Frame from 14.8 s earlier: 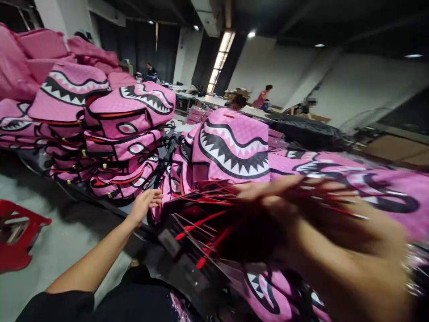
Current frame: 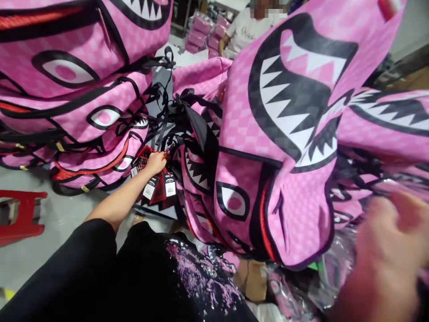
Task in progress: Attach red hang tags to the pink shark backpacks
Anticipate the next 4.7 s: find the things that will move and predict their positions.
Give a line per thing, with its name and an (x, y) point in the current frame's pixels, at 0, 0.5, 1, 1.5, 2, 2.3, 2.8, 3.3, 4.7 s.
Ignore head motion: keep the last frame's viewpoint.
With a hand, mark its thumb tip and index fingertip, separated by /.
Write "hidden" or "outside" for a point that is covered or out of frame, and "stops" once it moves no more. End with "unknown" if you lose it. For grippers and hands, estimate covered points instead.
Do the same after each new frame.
pink shark backpack: (288, 143) (289, 151) (269, 105) (279, 104) (288, 91) (333, 108) (294, 127) stops
bunch of red hang tags: (156, 179) (147, 177) (150, 177) (150, 179) (221, 156) (205, 144) (194, 150) (127, 193) (147, 175)
left hand: (167, 159)/(166, 161) (169, 164)/(167, 167) (167, 161)/(166, 162) (168, 162)/(166, 166) (243, 141)/(282, 117) (254, 109)/(276, 82) (238, 134)/(265, 106) (156, 171)/(164, 174) (166, 158)/(166, 159)

